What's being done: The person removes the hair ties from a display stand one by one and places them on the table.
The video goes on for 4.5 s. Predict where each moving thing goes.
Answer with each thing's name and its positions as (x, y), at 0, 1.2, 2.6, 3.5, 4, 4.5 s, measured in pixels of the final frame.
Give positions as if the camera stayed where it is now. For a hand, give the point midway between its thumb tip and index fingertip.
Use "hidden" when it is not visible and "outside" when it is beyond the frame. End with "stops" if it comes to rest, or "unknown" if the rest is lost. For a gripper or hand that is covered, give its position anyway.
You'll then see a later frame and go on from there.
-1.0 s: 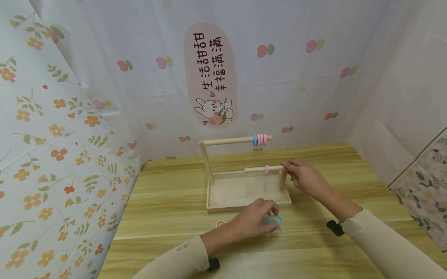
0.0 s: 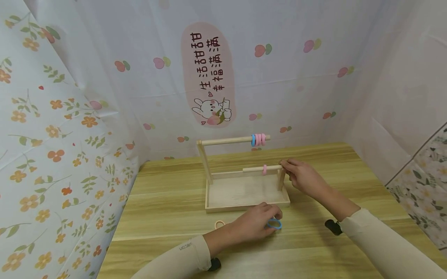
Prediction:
left hand: (282, 225) (279, 226) (279, 215) (261, 199) (252, 193) (245, 187)

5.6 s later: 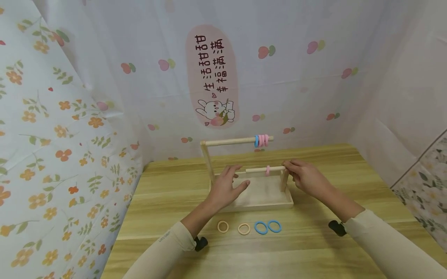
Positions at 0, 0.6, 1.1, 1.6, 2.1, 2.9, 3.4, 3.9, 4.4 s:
left hand: (248, 174) (256, 172) (261, 171) (266, 170) (271, 171) stops

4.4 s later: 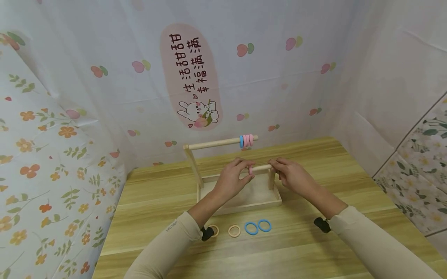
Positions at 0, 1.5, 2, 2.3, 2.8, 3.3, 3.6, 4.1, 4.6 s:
pink hair tie: (251, 170) (237, 171) (231, 171) (229, 172) (228, 175) (227, 178) (227, 180) (230, 185) (233, 188)
left hand: (258, 170) (242, 170) (237, 170) (232, 173) (231, 177) (229, 183) (230, 186) (234, 190) (239, 193)

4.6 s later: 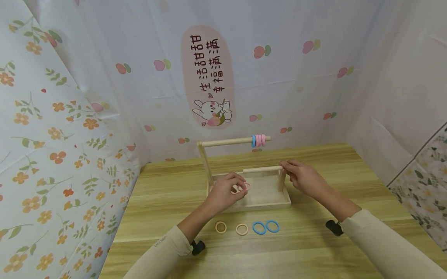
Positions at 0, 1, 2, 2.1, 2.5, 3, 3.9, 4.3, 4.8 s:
pink hair tie: (244, 187) (253, 192) (270, 203) (272, 204) (280, 211) (284, 217) (288, 224) stops
left hand: (249, 192) (257, 197) (273, 209) (276, 210) (283, 217) (288, 223) (291, 229) (293, 231) (296, 228)

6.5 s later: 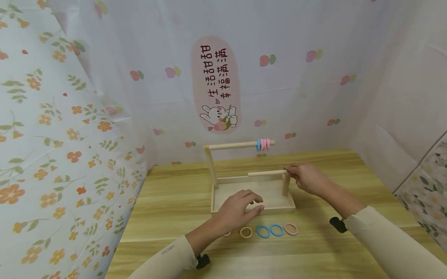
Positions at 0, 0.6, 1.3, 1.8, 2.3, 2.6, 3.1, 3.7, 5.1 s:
left hand: (266, 206) (253, 196) (236, 186) (223, 175) (212, 165) (208, 159) (208, 149) (213, 144) (212, 146)
right hand: (289, 173) (289, 172) (289, 172) (289, 172) (290, 172) (290, 173) (290, 173) (290, 172) (282, 155)

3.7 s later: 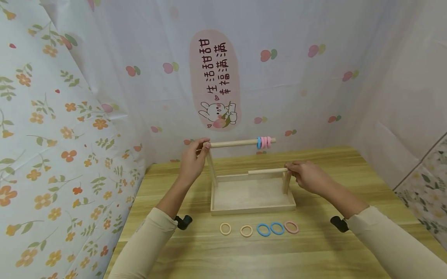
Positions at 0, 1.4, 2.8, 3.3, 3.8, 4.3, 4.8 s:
pink hair tie: (269, 142) (269, 142) (270, 141) (274, 141) (280, 141) (283, 144) (282, 147)
right hand: (291, 170) (283, 153) (271, 142) (275, 142) (279, 143) (283, 146) (282, 148)

